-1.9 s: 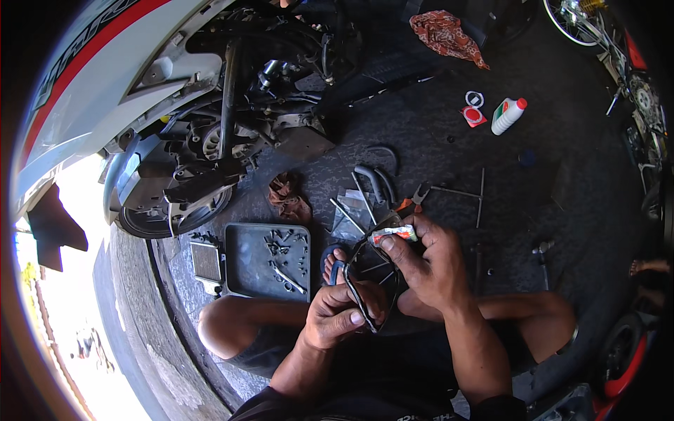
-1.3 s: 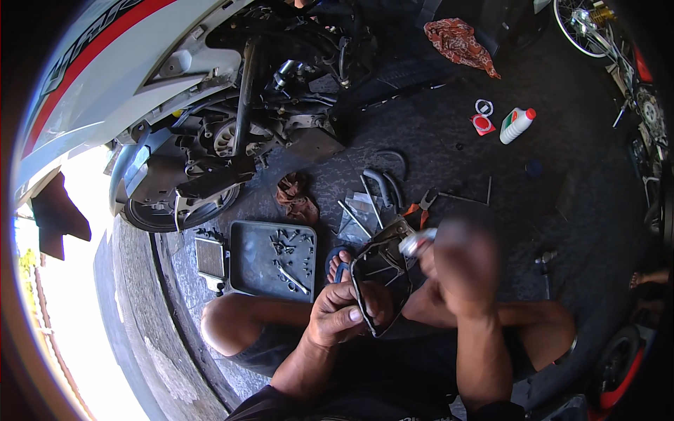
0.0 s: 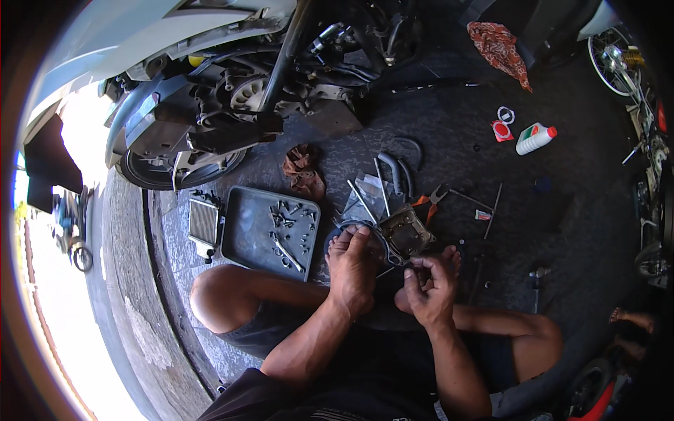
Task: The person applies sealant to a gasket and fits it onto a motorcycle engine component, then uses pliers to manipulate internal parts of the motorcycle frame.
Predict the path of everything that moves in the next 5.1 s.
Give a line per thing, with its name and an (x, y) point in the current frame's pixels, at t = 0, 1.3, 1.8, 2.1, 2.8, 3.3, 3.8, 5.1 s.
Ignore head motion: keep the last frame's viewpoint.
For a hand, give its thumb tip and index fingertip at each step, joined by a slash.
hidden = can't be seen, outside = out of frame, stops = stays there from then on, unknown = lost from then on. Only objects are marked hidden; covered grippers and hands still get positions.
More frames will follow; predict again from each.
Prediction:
black rubber gasket: (377, 244) (396, 242) (420, 243) (470, 246) (507, 264) (542, 278) (529, 285) (431, 260)
metal cylinder head cover: (405, 232) (405, 232) (405, 232) (406, 234) (429, 238) (427, 252) (430, 261) (435, 257)
left hand: (362, 228)/(366, 233) (393, 227)/(397, 228) (398, 241)/(402, 244) (385, 233)/(378, 224) (407, 235)/(418, 225) (382, 213)/(423, 207) (369, 215)/(430, 211) (386, 219)/(434, 215)
right hand: (410, 272)/(416, 261) (411, 268)/(413, 265) (475, 242)/(444, 234) (508, 233)/(470, 233) (531, 251)/(512, 247) (588, 295)/(566, 281) (588, 296)/(559, 283) (489, 297)/(482, 273)

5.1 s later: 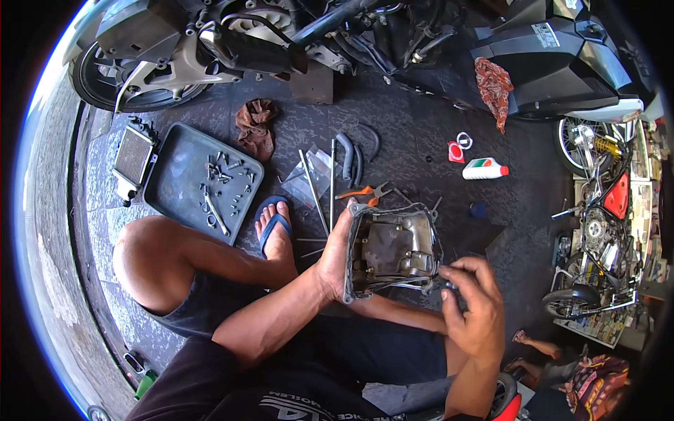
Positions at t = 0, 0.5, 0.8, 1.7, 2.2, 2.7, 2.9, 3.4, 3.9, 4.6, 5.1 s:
black rubber gasket: (393, 253) (391, 258) (391, 259) (391, 270) (386, 262) (392, 268) (393, 268) (397, 284) (401, 293) (399, 278) (400, 275)
metal cylinder head cover: (392, 250) (391, 254) (391, 255) (392, 268) (388, 260) (394, 266) (394, 267) (398, 275) (401, 282) (395, 271) (395, 269)
left hand: (353, 201)/(399, 210) (351, 203)/(400, 212) (351, 202)/(403, 214) (353, 201)/(416, 220) (346, 201)/(403, 218) (344, 199)/(409, 213) (343, 200)/(410, 212) (341, 217)/(415, 216) (337, 241)/(420, 220) (333, 228)/(408, 210) (337, 233)/(405, 209)
right hand: (444, 296)/(444, 274) (437, 296)/(437, 287) (426, 300)/(428, 287) (437, 282)/(441, 273) (433, 290)/(431, 274) (417, 304)/(432, 270) (405, 299)/(441, 266) (430, 303)/(437, 273) (408, 303)/(424, 269) (396, 295)/(407, 265) (393, 293)/(389, 265)

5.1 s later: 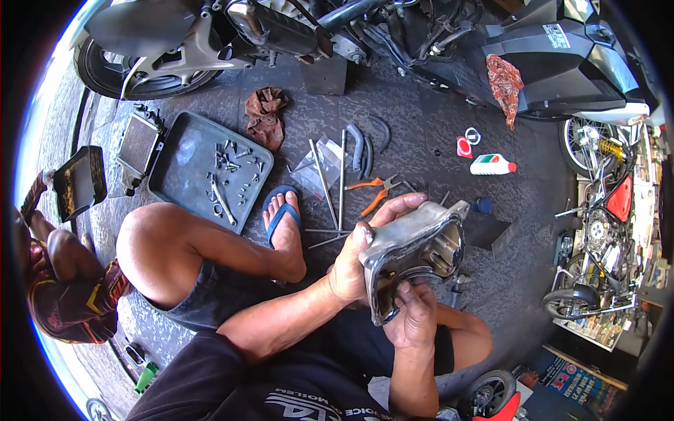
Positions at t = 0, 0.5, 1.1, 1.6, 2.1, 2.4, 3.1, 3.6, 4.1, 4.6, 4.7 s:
black rubber gasket: (415, 265) (410, 249) (407, 236) hidden hidden hidden hidden hidden hidden (439, 201) (436, 205)
metal cylinder head cover: (412, 258) (404, 244) (397, 236) (419, 221) (428, 204) (442, 201) (436, 207) (428, 197) (427, 205) (428, 200) (421, 204)
left hand: (356, 220)/(420, 199) (352, 201)/(403, 186) (357, 202)/(381, 187) (395, 194)/(393, 183) (419, 179)/(406, 174) (432, 180)/(417, 174) (428, 183)/(412, 180) (423, 182)/(410, 180) (412, 182)/(406, 179) (407, 186)/(407, 167) (407, 190)/(405, 167)
right hand: (406, 284)/(401, 256) (407, 302)/(412, 278) (401, 297)/(410, 285) (423, 282)/(433, 267) (431, 260)/(445, 249) (444, 252)/(459, 246) (435, 245)/(453, 231) (428, 234)/(446, 217) (423, 236)/(441, 220) (429, 255)/(440, 229) (425, 261)/(436, 235)

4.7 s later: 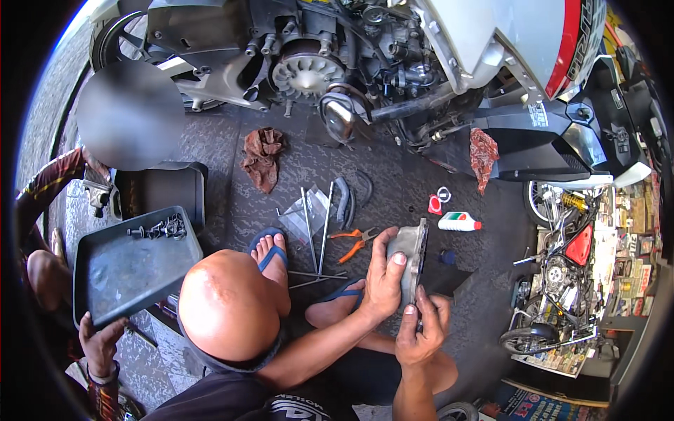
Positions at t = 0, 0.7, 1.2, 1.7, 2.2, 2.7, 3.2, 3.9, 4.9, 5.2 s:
black rubber gasket: (420, 265) (428, 271) (434, 279) (440, 288) (446, 298) (425, 295) (404, 307) (414, 319) (396, 313) (387, 315)
metal cylinder head cover: (409, 263) (418, 266) (424, 274) (430, 284) (436, 294) (424, 291) (404, 309) (415, 305) (393, 315) (387, 315)
left hand: (400, 253)/(395, 230) (407, 278)/(406, 234) (413, 292)/(417, 244) (419, 304)/(430, 252) (423, 315)/(438, 261) (394, 265)/(420, 246) (418, 280)/(407, 269) (407, 327)/(413, 279) (405, 286)/(385, 280) (400, 277)/(378, 277)
right hand: (410, 308)/(420, 288) (402, 317)/(425, 284) (420, 328)/(431, 294) (441, 331)/(442, 293) (456, 330)/(458, 283) (476, 291)/(457, 280) (444, 300)/(436, 291) (423, 327)/(432, 317) (419, 305)/(420, 295) (436, 301)/(422, 292)

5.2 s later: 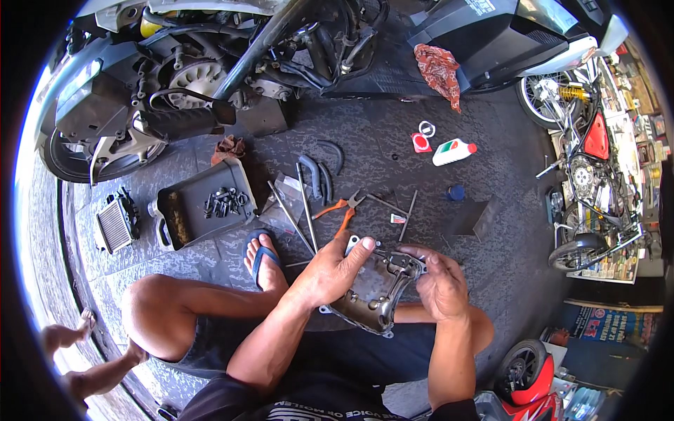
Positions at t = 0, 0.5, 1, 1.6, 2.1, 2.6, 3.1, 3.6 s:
black rubber gasket: (371, 287) (372, 290) (368, 287) (377, 288) (391, 283) (386, 260) (403, 261) (383, 261)
metal cylinder head cover: (371, 287) (372, 290) (368, 287) (377, 288) (390, 282) (385, 259) (402, 260) (383, 260)
left hand: (370, 241)/(358, 246) (364, 234)/(369, 253) (357, 233)/(374, 251) (356, 236)/(374, 238) (355, 230)/(381, 234) (306, 240)/(377, 218) (366, 289)/(382, 220) (318, 227)/(380, 210)
right hand: (421, 257)/(405, 249) (441, 250)/(411, 251) (400, 288)/(405, 253) (410, 283)/(415, 249) (439, 255)/(426, 244) (443, 271)/(438, 249) (452, 274)/(437, 256) (415, 313)/(427, 291)

